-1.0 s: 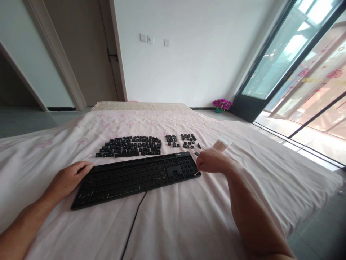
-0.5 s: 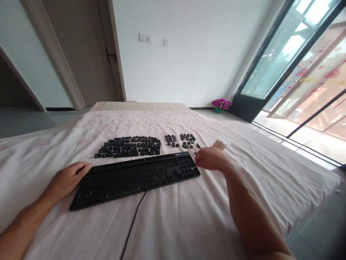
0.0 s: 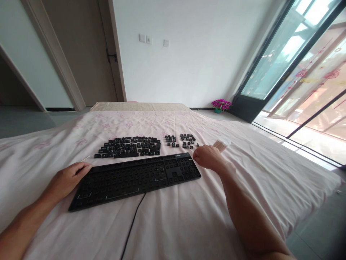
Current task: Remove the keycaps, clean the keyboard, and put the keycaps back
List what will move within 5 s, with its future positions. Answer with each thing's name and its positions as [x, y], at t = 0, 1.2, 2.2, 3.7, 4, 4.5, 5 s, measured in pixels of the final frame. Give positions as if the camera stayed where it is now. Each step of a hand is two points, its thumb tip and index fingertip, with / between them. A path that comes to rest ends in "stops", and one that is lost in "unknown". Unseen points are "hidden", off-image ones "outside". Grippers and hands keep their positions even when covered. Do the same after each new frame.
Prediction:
cotton swab: hidden [192, 169] [188, 173] [180, 155] [179, 160] [181, 160] [184, 161]
right hand: [200, 159]/[196, 161] [200, 166]/[198, 169] [196, 168]/[194, 171] [182, 153]/[184, 152] [181, 157]/[181, 159] [184, 156]/[183, 156] [189, 155]/[186, 156]

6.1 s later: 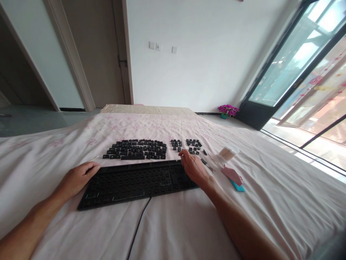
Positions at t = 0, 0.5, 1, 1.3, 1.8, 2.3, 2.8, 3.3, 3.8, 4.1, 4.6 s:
black keyboard: [144, 183] [145, 184] [144, 183] [144, 183] [146, 182] [147, 181] [147, 181] [148, 180] stops
cotton swab: [181, 160] [180, 165] [177, 166] [177, 170] [177, 168] [170, 173] [166, 172] [163, 178] [166, 178] [168, 177] [158, 180]
right hand: [183, 157]/[180, 156] [184, 161]/[181, 161] [182, 162]/[178, 163] [181, 165]/[177, 166] [181, 162]/[177, 164] [175, 171]/[170, 170] [171, 169]/[166, 169] [168, 173]/[163, 174] [168, 174]/[171, 175] [174, 173]/[172, 173] [164, 175]/[164, 179]

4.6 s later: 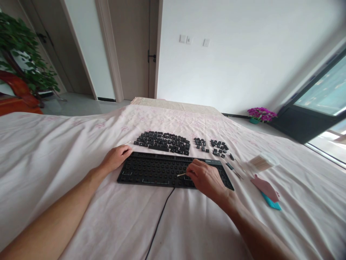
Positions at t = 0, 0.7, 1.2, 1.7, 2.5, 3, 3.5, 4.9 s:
black keyboard: [172, 170] [173, 171] [174, 171] [174, 171] [165, 174] [165, 173] [173, 172] [175, 172]
cotton swab: [182, 175] [170, 174] [156, 173] [160, 169] [223, 163] [244, 183] stops
pink cloth: [265, 188] [265, 188] [265, 188] [265, 188] [265, 188] [264, 186] [233, 167] [153, 170]
right hand: [190, 171]/[190, 175] [177, 172]/[177, 175] [163, 174]/[163, 177] [165, 168]/[166, 171] [228, 165]/[228, 169] [266, 178]/[270, 175] [234, 165]/[235, 168] [158, 172]/[152, 177]

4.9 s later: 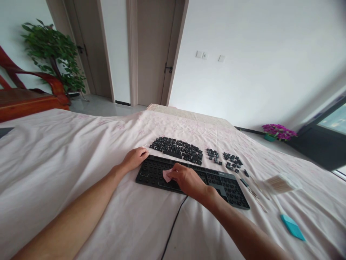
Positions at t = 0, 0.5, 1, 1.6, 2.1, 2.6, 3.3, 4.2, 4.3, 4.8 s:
pink cloth: [168, 175] [170, 176] [197, 171] [219, 171] [235, 197] [239, 197] [218, 179] [192, 173] [194, 174] [150, 163]
right hand: [174, 177]/[168, 182] [177, 177]/[170, 179] [203, 173]/[197, 177] [224, 173]/[219, 175] [237, 193]/[240, 201] [243, 196]/[244, 203] [223, 181]/[216, 181] [201, 175]/[192, 176] [200, 174]/[194, 176] [155, 164]/[149, 164]

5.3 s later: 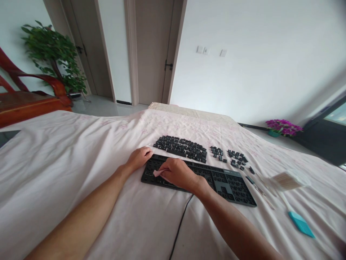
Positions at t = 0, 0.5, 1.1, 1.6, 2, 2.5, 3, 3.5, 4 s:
black keyboard: [192, 178] [193, 178] [186, 181] [182, 179] [182, 180] stops
cotton swab: [269, 202] [269, 202] [269, 202] [269, 202] [267, 194] hidden hidden hidden hidden
pink cloth: [158, 173] [183, 173] [287, 198] [314, 223] hidden hidden hidden [314, 216] [314, 216]
clear tub of cotton swabs: [287, 181] [287, 181] [287, 181] [287, 181] [287, 181] [294, 181] [290, 180] [292, 184] [300, 184]
right hand: [163, 172]/[159, 174] [181, 167]/[183, 174] [293, 191]/[278, 184] [319, 218]/[321, 215] [274, 200]/[269, 196] [284, 190]/[277, 185] [277, 183]/[275, 185] [294, 178]/[315, 177] [295, 176]/[312, 171]

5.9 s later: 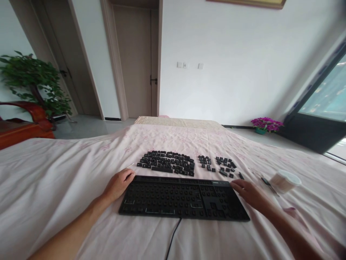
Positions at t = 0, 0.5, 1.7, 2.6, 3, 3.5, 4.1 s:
black keyboard: [182, 197] [182, 191] [177, 189] [174, 193] [174, 192] [174, 196] [173, 198]
cotton swab: [131, 166] [133, 164] [166, 180] [247, 168] hidden hidden hidden
left hand: [134, 174]/[135, 178] [135, 169]/[135, 175] [167, 176]/[165, 177] [146, 165]/[147, 162] [140, 166]/[140, 164] [142, 170]/[145, 168] [140, 166]/[142, 167]

